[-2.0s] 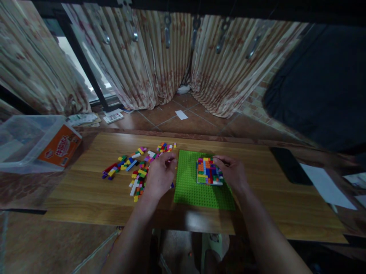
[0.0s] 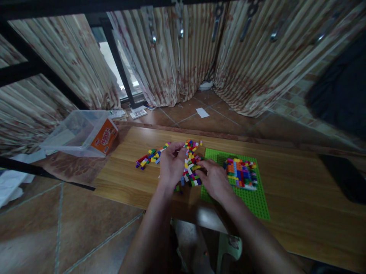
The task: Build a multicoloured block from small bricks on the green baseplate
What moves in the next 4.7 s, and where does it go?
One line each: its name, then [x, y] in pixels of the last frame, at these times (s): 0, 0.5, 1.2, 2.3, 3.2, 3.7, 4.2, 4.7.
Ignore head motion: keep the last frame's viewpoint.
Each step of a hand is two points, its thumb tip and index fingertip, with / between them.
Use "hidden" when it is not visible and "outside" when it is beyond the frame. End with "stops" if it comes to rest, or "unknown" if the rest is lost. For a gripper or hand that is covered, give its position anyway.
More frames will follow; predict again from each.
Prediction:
left hand: [186, 148]/[187, 145] [182, 148]/[182, 145] [181, 175]/[188, 174] [174, 174]/[180, 165] [180, 175]/[179, 164] [181, 172]/[182, 163] [181, 169]/[184, 158] [199, 162]/[194, 152]
right hand: [199, 171]/[195, 166] [203, 170]/[197, 173] [199, 171]/[198, 173] [200, 174]/[196, 173] [190, 178]/[189, 177] [193, 176]/[190, 175] [195, 173]/[191, 172] [196, 170]/[195, 161]

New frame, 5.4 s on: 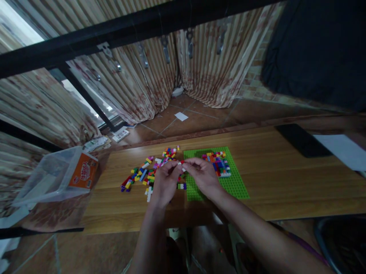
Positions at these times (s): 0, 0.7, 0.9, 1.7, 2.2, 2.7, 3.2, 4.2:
small red brick: [182, 163] [185, 164] [186, 165] [188, 166] [206, 160] [222, 155] stops
small white brick: [184, 169] [185, 170] [186, 171] [189, 173] [179, 176] hidden hidden hidden
left hand: [183, 165]/[185, 167] [184, 166]/[184, 171] [185, 167]/[186, 172] [188, 169]/[191, 172] [177, 173]/[179, 180] [172, 177]/[173, 184] stops
right hand: [183, 165]/[182, 165] [187, 161]/[187, 162] [187, 162]/[187, 164] [189, 165]/[188, 169] [215, 152]/[211, 155] [226, 156]/[223, 157] [220, 154]/[220, 156] [223, 153]/[222, 156]

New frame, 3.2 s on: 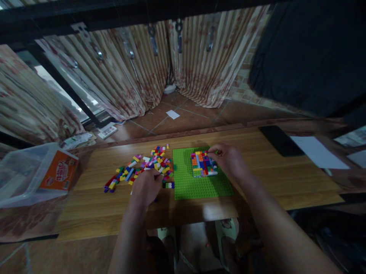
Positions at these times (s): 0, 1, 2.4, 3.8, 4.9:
small white brick: hidden hidden hidden [170, 165] [178, 181]
left hand: [161, 176]/[162, 183] [160, 176]/[161, 183] [161, 175]/[161, 182] [172, 168]/[172, 170] [179, 178]/[178, 179]
right hand: [208, 153]/[208, 155] [211, 153]/[210, 155] [207, 153]/[207, 155] [216, 141]/[217, 145] [178, 183]/[176, 183]

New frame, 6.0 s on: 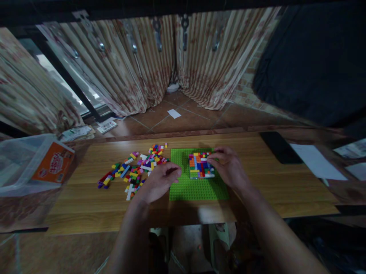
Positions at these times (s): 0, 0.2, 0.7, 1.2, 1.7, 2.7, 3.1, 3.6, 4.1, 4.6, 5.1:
left hand: [183, 173]/[182, 175] [182, 173]/[182, 175] [182, 173]/[182, 175] [180, 173]/[181, 175] [200, 173]/[201, 159] stops

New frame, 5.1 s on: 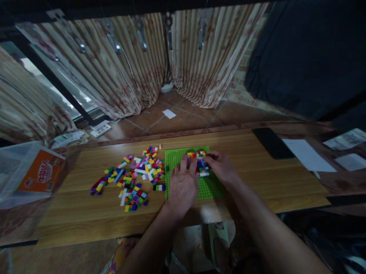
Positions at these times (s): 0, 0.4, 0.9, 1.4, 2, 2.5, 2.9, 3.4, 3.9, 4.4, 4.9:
small purple brick: hidden hidden hidden hidden [153, 193] [164, 185] [167, 182] [167, 172] [172, 167] [174, 171] [181, 163]
left hand: [196, 173]/[196, 159] [197, 176]/[196, 160] [163, 164]/[165, 154] [130, 157]/[131, 154] [137, 163]/[141, 160] [149, 175]/[158, 172] [157, 176]/[163, 174] [158, 171]/[162, 170] [171, 171]/[172, 170] [174, 174]/[171, 168] [181, 166]/[177, 162]
right hand: [203, 156]/[203, 157] [202, 158]/[203, 158] [192, 159]/[192, 159] [145, 209]/[146, 207] [155, 195]/[154, 197] [166, 184]/[163, 186] [169, 181]/[164, 181] [171, 173]/[165, 171] [174, 169]/[171, 166] [178, 170]/[173, 172] [182, 166]/[182, 162]

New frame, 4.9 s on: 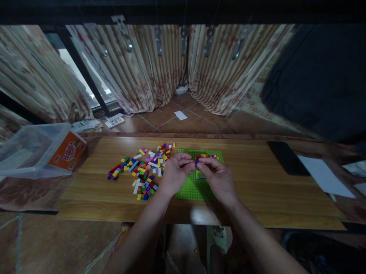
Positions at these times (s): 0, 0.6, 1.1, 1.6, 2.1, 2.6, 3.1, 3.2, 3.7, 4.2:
small purple brick: [197, 162] [218, 157] [217, 157] [215, 156] [215, 157] [214, 157] [214, 155] [214, 156] [215, 156] hidden
left hand: [196, 164]/[192, 160] [196, 168]/[197, 162] [199, 171]/[200, 164] [198, 171]/[200, 165] [199, 172]/[200, 166] [199, 172]/[201, 167] [199, 172]/[200, 167] [199, 172]/[200, 167] [196, 171]/[197, 165] [176, 155]/[177, 152]
right hand: [198, 164]/[197, 161] [221, 155]/[218, 156] [220, 155]/[216, 156] [219, 156]/[213, 158] [218, 156]/[213, 158] [218, 156]/[214, 156] [214, 154]/[213, 155] [214, 154]/[213, 155] [215, 153]/[213, 156] [224, 148]/[219, 153]

